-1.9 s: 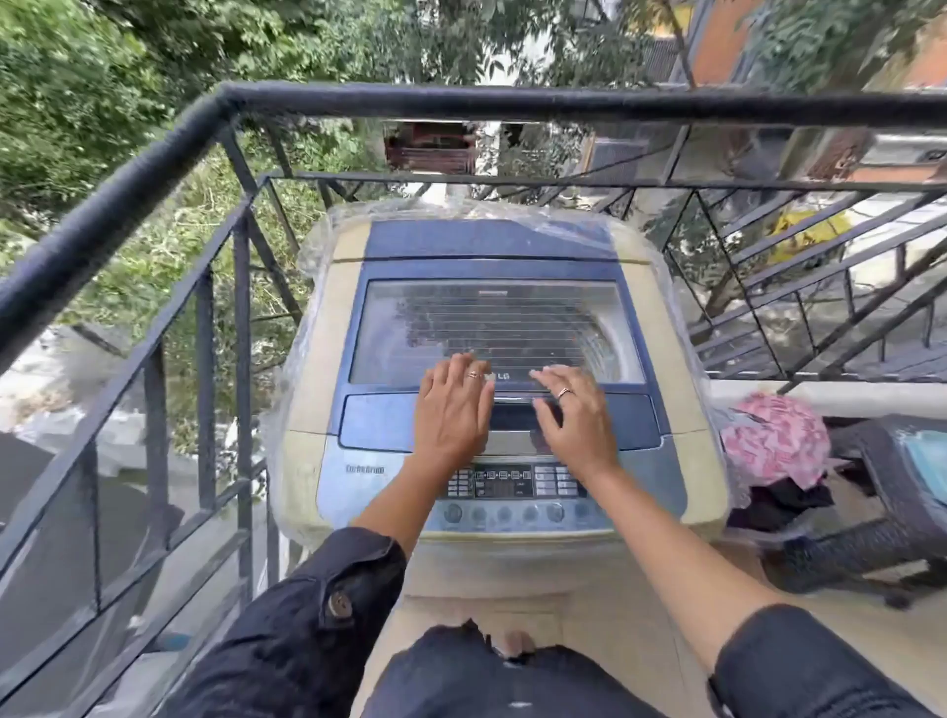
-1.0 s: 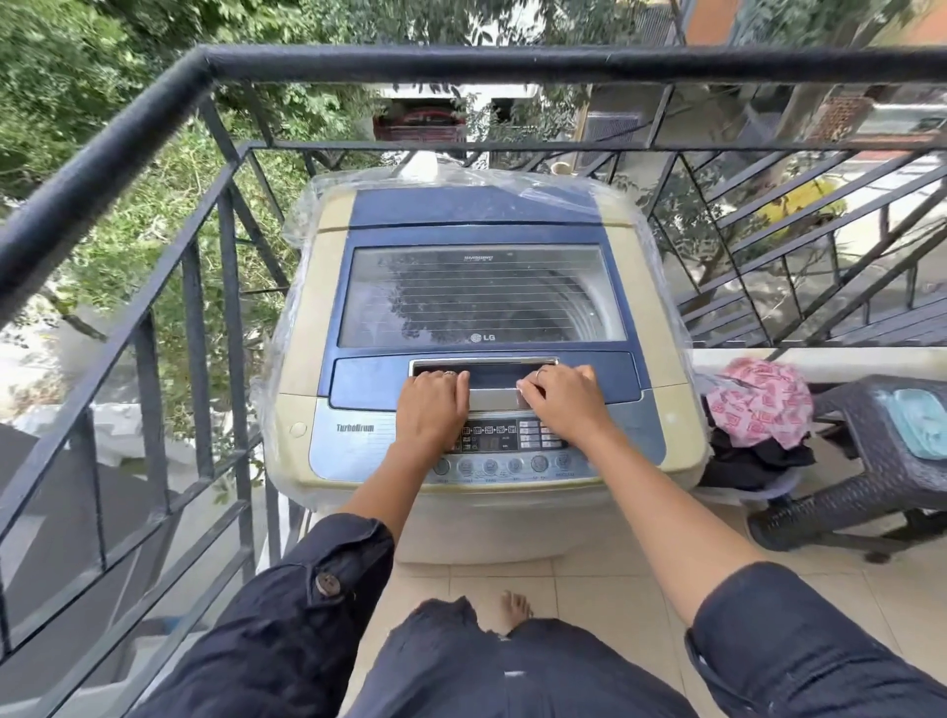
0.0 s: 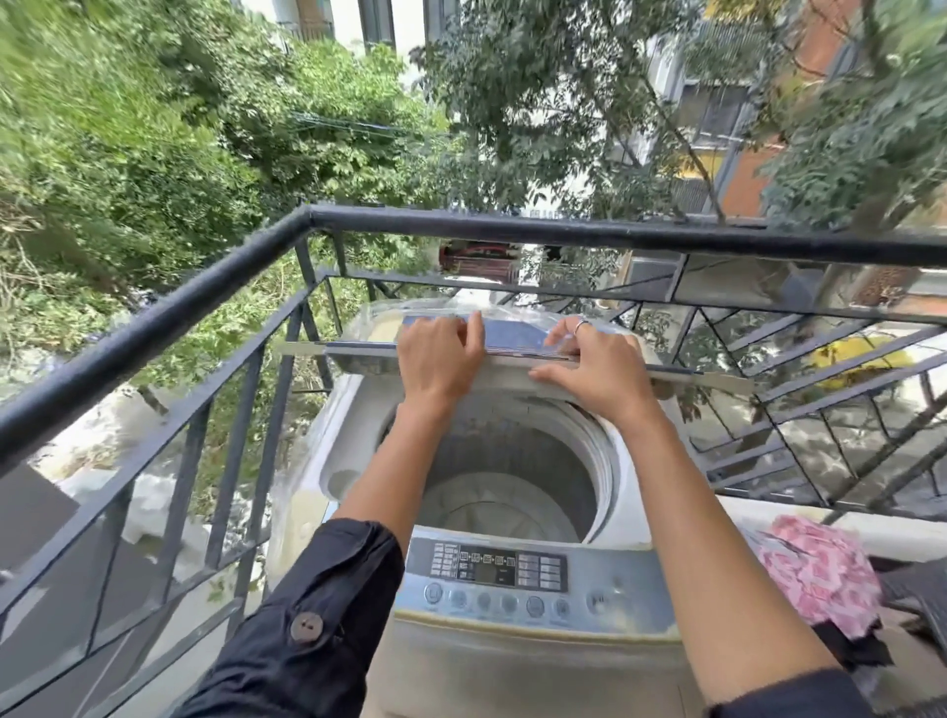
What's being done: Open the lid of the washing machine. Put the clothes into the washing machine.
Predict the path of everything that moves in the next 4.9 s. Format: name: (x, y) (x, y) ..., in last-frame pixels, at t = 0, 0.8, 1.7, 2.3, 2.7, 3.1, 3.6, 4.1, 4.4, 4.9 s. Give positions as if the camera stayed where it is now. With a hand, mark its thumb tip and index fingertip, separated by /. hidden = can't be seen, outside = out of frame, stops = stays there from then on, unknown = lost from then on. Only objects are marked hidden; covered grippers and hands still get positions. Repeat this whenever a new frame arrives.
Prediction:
washing machine lid: (506, 355) (519, 289) (518, 292) (517, 295) (509, 286) stops
left hand: (472, 309)/(464, 354) (486, 204)/(478, 203) (482, 193)/(481, 191) (482, 244)/(484, 224) (480, 264)/(476, 237) (494, 315)/(489, 294) (577, 382)/(578, 374) (763, 470)/(760, 454) (849, 501)/(834, 486) (856, 503)/(830, 492)
right hand: (526, 364)/(550, 341) (563, 189)/(569, 201) (567, 210)/(566, 189) (561, 233)/(561, 204) (552, 248)/(556, 217) (573, 309)/(572, 287) (641, 407)/(634, 391) (841, 504)/(828, 489) (941, 553)/(931, 538) outside/(946, 548)

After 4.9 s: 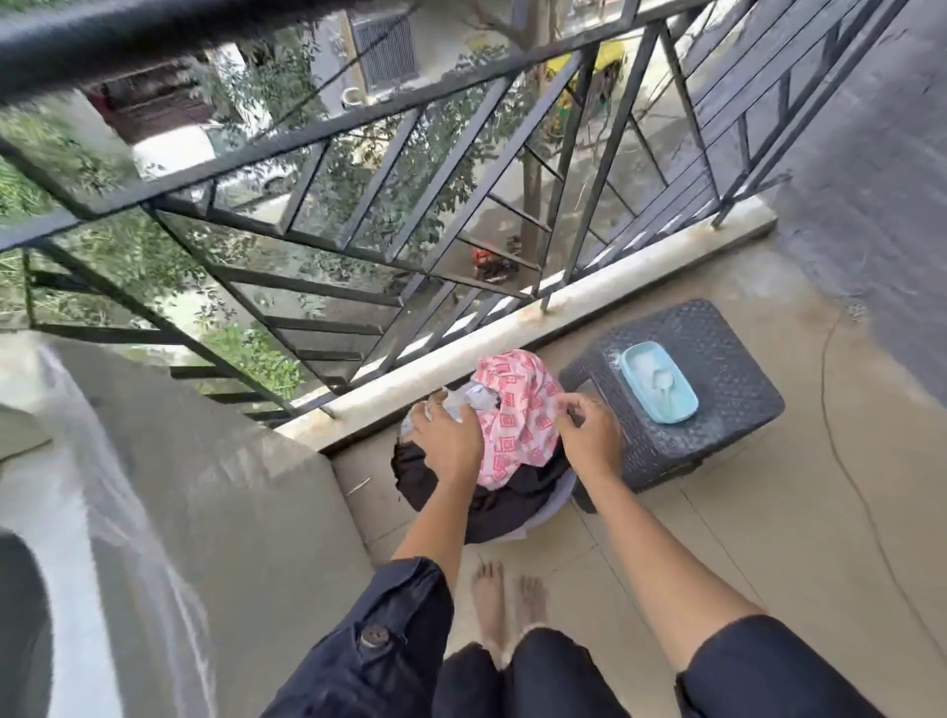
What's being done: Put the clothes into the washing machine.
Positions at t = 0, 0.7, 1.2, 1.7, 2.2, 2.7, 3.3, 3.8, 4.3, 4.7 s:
pink patterned cloth: (515, 415) (510, 414) (521, 403) (523, 367) (519, 351) (413, 347) outside outside (76, 698) (76, 698)
left hand: (460, 406)/(443, 393) (506, 413)/(479, 424) (496, 390)/(500, 398) (515, 336)/(505, 356) (495, 307)/(499, 322) (328, 318)/(350, 326) outside outside outside outside/(21, 507)
right hand: (560, 409)/(553, 403) (505, 383)/(545, 360) (532, 377)/(533, 390) (542, 331)/(527, 342) (536, 296)/(507, 320) (400, 294)/(374, 323) outside outside outside (149, 478)/(126, 469)

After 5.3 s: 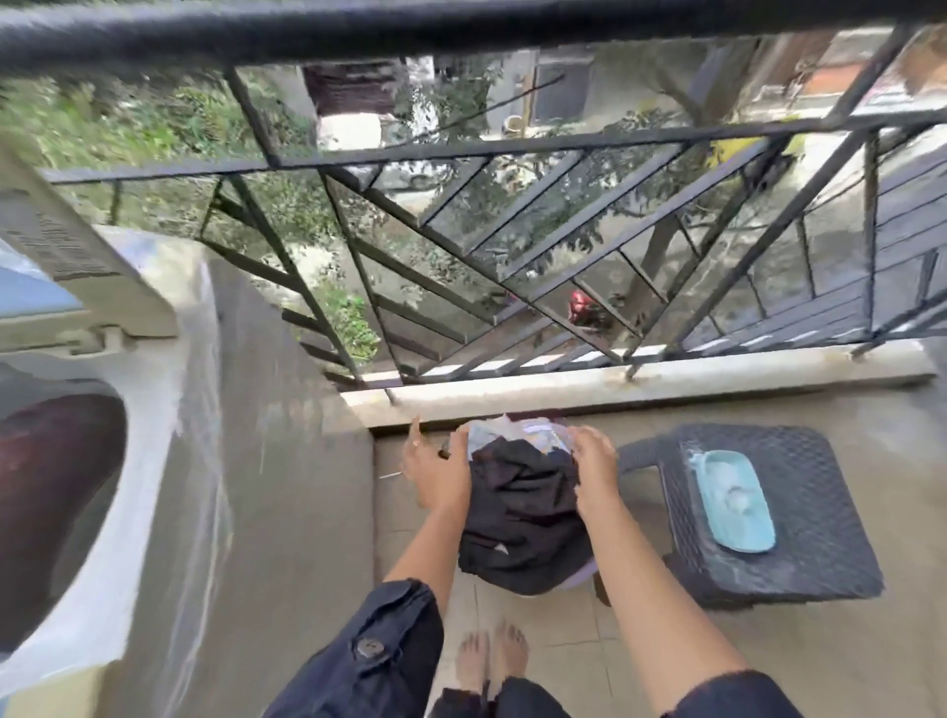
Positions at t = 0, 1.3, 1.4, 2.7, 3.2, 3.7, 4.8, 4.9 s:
plain dark garment: (521, 511) (539, 471) (544, 461) (177, 373) outside (28, 454) (92, 542) (92, 542)
left hand: (458, 425)/(413, 420) (515, 432)/(523, 438) (524, 418)/(540, 427) outside/(44, 414) outside outside (100, 410)/(118, 380) (178, 399)/(196, 375)
right hand: (564, 426)/(568, 426) (568, 421)/(557, 440) (567, 409)/(565, 421) (152, 318)/(62, 325) outside outside (238, 366)/(231, 366) (289, 363)/(287, 358)

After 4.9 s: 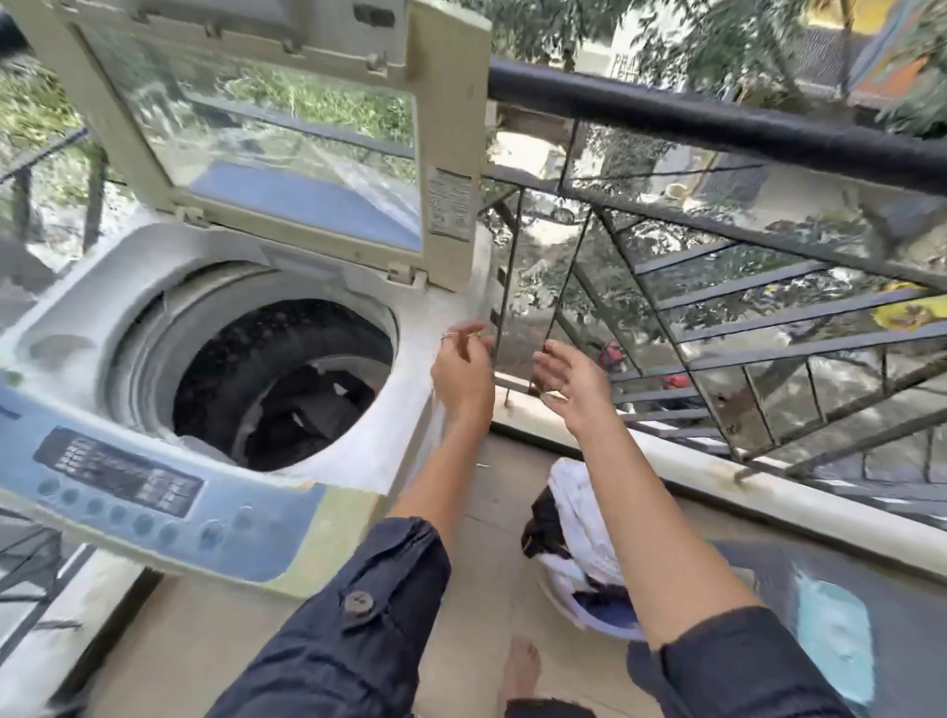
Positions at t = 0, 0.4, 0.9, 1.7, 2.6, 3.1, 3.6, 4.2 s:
white garment: (584, 518) (584, 518) (603, 517) (618, 517) (655, 479) (615, 387) (442, 288) (328, 334)
left hand: (474, 341)/(486, 329) (531, 411)/(528, 403) (577, 474)/(555, 471) (583, 471)/(585, 477) (653, 400)/(666, 408) (569, 359)/(603, 392) (312, 246)/(356, 278) (176, 275)/(219, 294)
right hand: (545, 346)/(538, 341) (629, 413)/(619, 413) (621, 493)/(638, 501) (627, 506)/(626, 511) unknown

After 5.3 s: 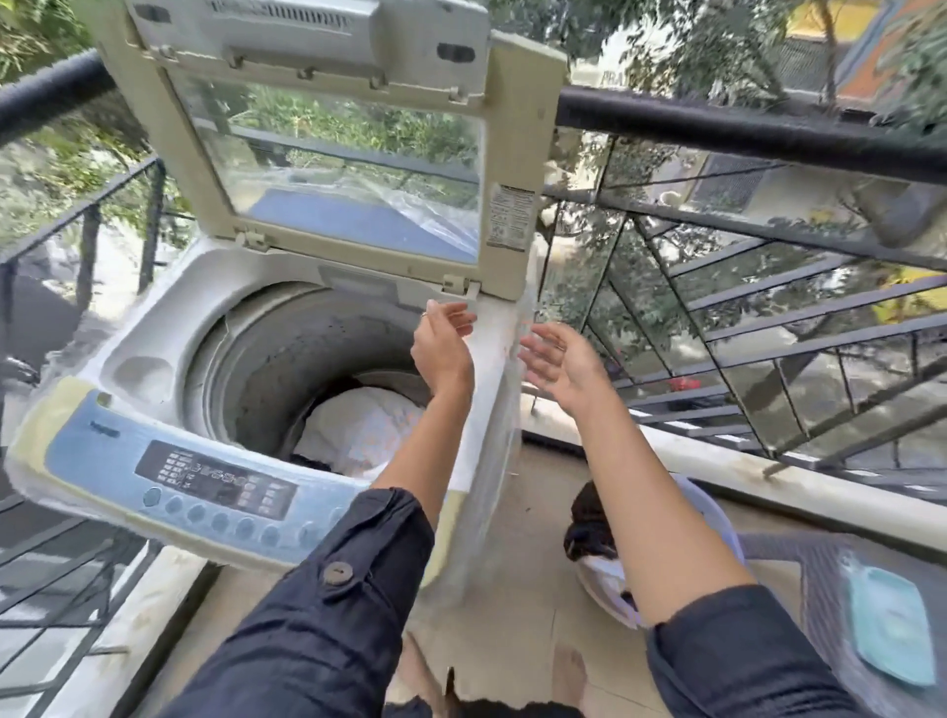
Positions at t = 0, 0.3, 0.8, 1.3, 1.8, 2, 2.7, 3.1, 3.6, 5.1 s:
black shirt with white print: (592, 526) (592, 526) (592, 526) (592, 526) (637, 535) (652, 527) (713, 458) (674, 392) (556, 344) (393, 433)
left hand: (428, 308)/(467, 312) (563, 347)/(598, 354) (619, 423)/(614, 430) (599, 464)/(571, 462) (618, 503)/(612, 497) (633, 499)/(627, 485) (712, 405)/(701, 425) (599, 358)/(639, 372) (489, 383)/(521, 378) (331, 326)/(345, 321)
right hand: (545, 326)/(533, 331) (672, 365)/(659, 369) (736, 442)/(718, 442) (664, 488)/(676, 518) (682, 519)/(673, 519) (713, 522)/(701, 517) (803, 440)/(790, 431) (790, 355)/(804, 359) (656, 258)/(624, 253) (426, 328)/(402, 329)

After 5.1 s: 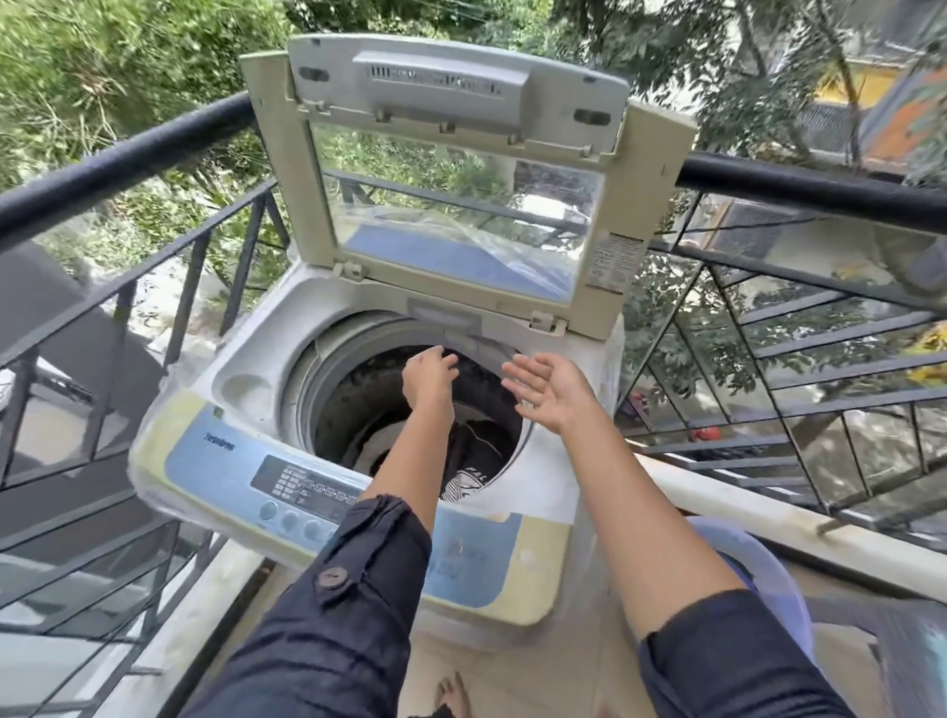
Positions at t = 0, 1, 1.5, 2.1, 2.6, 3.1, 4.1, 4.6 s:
small white towel: (734, 595) (734, 595) (734, 595) (691, 582) (752, 538) (821, 479) (478, 375) (418, 392)
left hand: (434, 355)/(442, 351) (677, 450)/(684, 457) (655, 531)/(636, 523) (656, 569)/(649, 569) (677, 504)/(673, 514) (690, 425)/(684, 436) (379, 314)/(388, 329) (354, 347)/(348, 347)
right hand: (530, 362)/(510, 362) (778, 463)/(757, 460) (734, 542)/(726, 546) (687, 577)/(697, 579) (755, 517)/(749, 519) (777, 428)/(757, 442) (490, 315)/(499, 323) (463, 357)/(461, 351)

